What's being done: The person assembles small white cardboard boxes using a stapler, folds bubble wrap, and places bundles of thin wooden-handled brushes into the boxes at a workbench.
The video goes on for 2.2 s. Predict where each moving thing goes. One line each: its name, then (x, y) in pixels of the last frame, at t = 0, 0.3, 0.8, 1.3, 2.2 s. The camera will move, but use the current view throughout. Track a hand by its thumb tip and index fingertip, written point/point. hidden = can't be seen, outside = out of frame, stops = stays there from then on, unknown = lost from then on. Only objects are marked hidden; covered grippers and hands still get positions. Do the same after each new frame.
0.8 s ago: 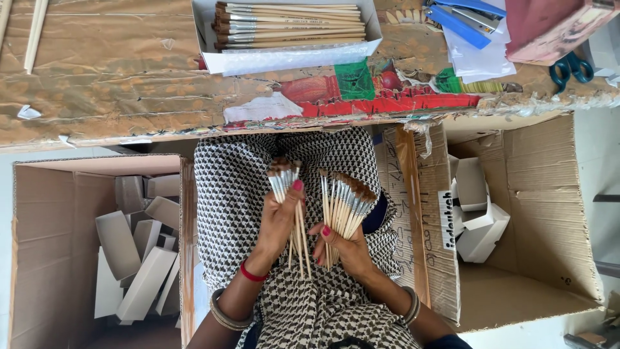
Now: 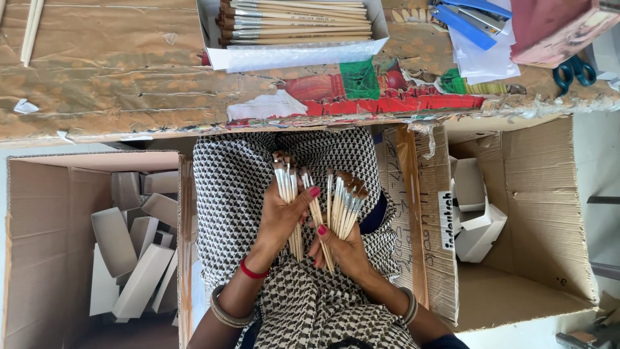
left hand: (314, 191)/(308, 190) (305, 191)/(300, 184) (318, 198)/(318, 196) stops
right hand: (321, 227)/(313, 219) (322, 226)/(315, 226) (321, 231)/(313, 225) (322, 235)/(312, 234) (316, 236)/(310, 242)

